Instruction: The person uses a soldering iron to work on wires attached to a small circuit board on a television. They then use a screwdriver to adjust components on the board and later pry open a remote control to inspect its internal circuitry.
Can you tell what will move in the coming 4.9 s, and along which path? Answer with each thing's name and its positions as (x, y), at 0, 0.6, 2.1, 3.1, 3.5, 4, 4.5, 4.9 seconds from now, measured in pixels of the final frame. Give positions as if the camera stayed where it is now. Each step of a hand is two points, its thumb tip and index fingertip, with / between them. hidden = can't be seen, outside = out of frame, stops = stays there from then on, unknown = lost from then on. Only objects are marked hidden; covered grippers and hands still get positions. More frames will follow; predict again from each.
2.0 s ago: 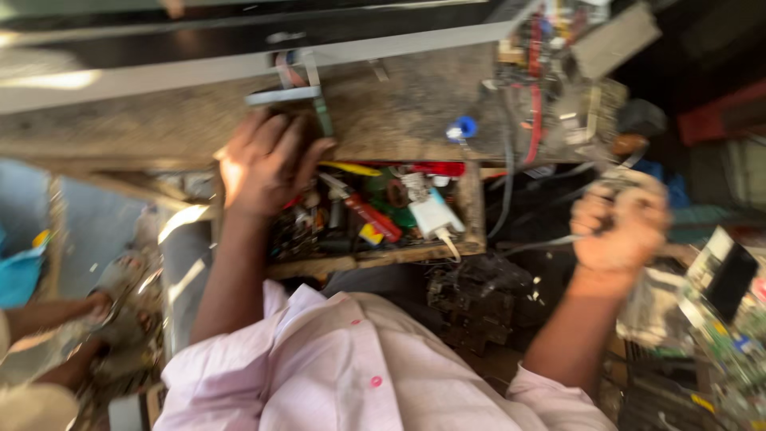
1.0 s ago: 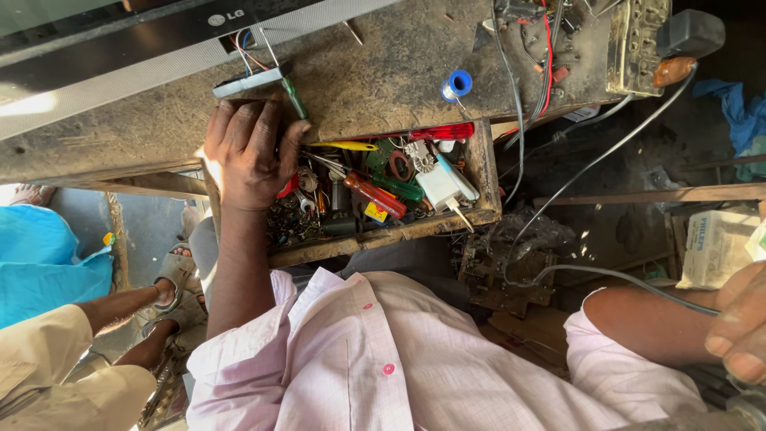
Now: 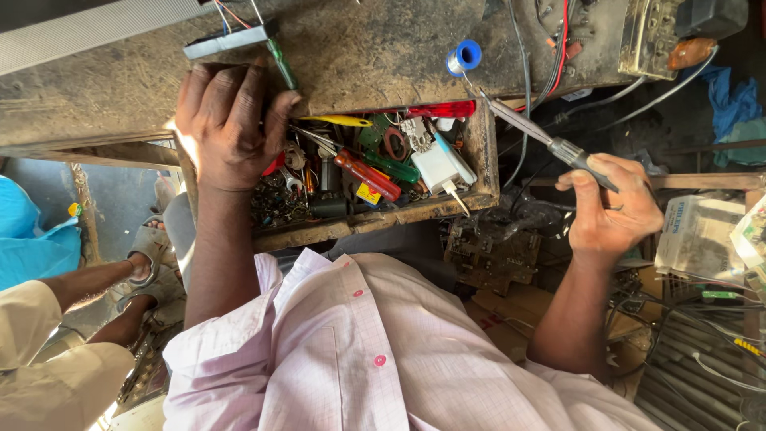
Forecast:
soldering iron with dark handle: (560, 148) (553, 145) (551, 147) (605, 78) outside outside outside outside
left hand: (293, 91)/(261, 69) (293, 91)/(261, 66) (298, 91)/(265, 65) (311, 84)/(277, 57) (306, 81)/(270, 53) (308, 83)/(275, 44) (309, 82)/(274, 38) (309, 85)/(270, 35)
right hand: (582, 171)/(596, 163) (572, 167)/(587, 158) (570, 168)/(584, 158) (638, 96)/(646, 84) outside outside outside outside

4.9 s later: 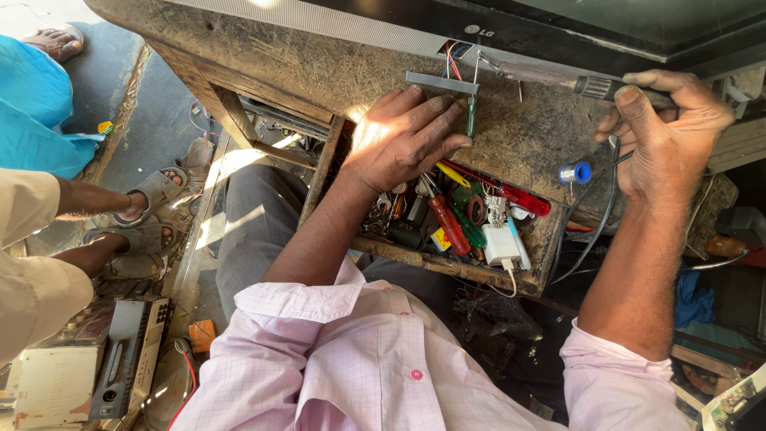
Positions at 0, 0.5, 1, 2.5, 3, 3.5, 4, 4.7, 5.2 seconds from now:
right hand: (619, 87)/(628, 86) (619, 75)/(627, 73) (622, 71)/(629, 72) (623, 66)/(633, 61) (624, 69)/(632, 57) (626, 68)/(632, 57) (625, 70)/(631, 59) (626, 69)/(633, 59) (626, 75)/(629, 71)

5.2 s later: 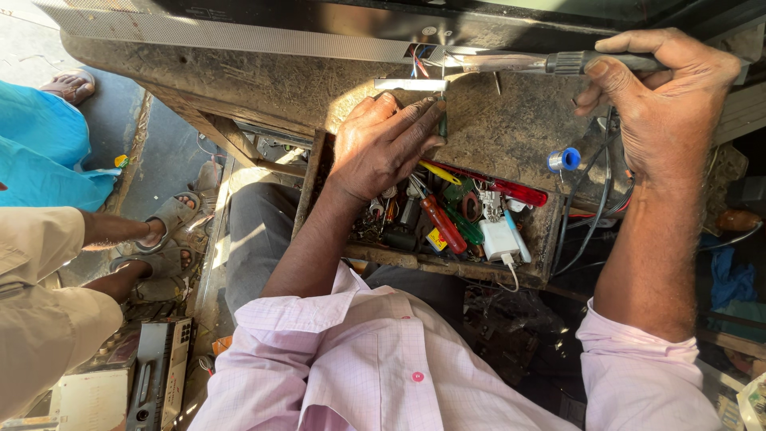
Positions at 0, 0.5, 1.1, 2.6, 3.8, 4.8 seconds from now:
left hand: (440, 148)/(446, 109) (438, 148)/(442, 108) (440, 144)/(442, 103) (441, 146)/(444, 102) (438, 145)/(441, 101) (423, 144)/(420, 110)

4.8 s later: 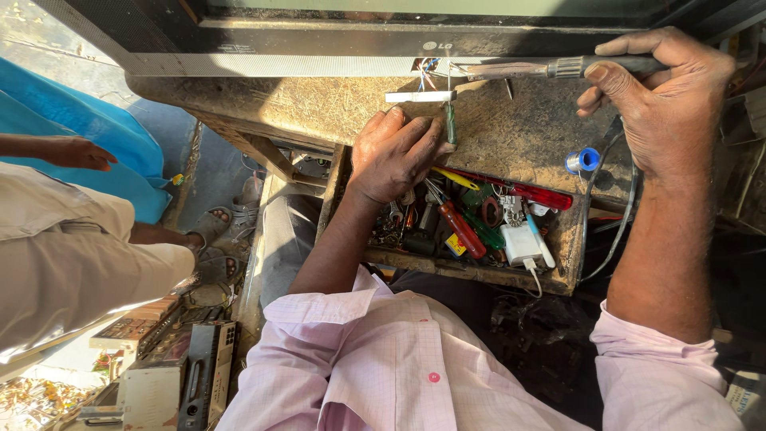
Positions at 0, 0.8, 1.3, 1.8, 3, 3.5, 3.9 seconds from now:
soldering iron with dark handle: (563, 67) (578, 73) outside outside (568, 83) stops
left hand: (443, 153)/(438, 120) (437, 155)/(438, 125) (427, 155)/(429, 125) (432, 153)/(429, 128) (458, 147)/(436, 132) stops
right hand: (595, 60)/(600, 48) (617, 69)/(622, 64) outside outside (594, 75)/(607, 71) stops

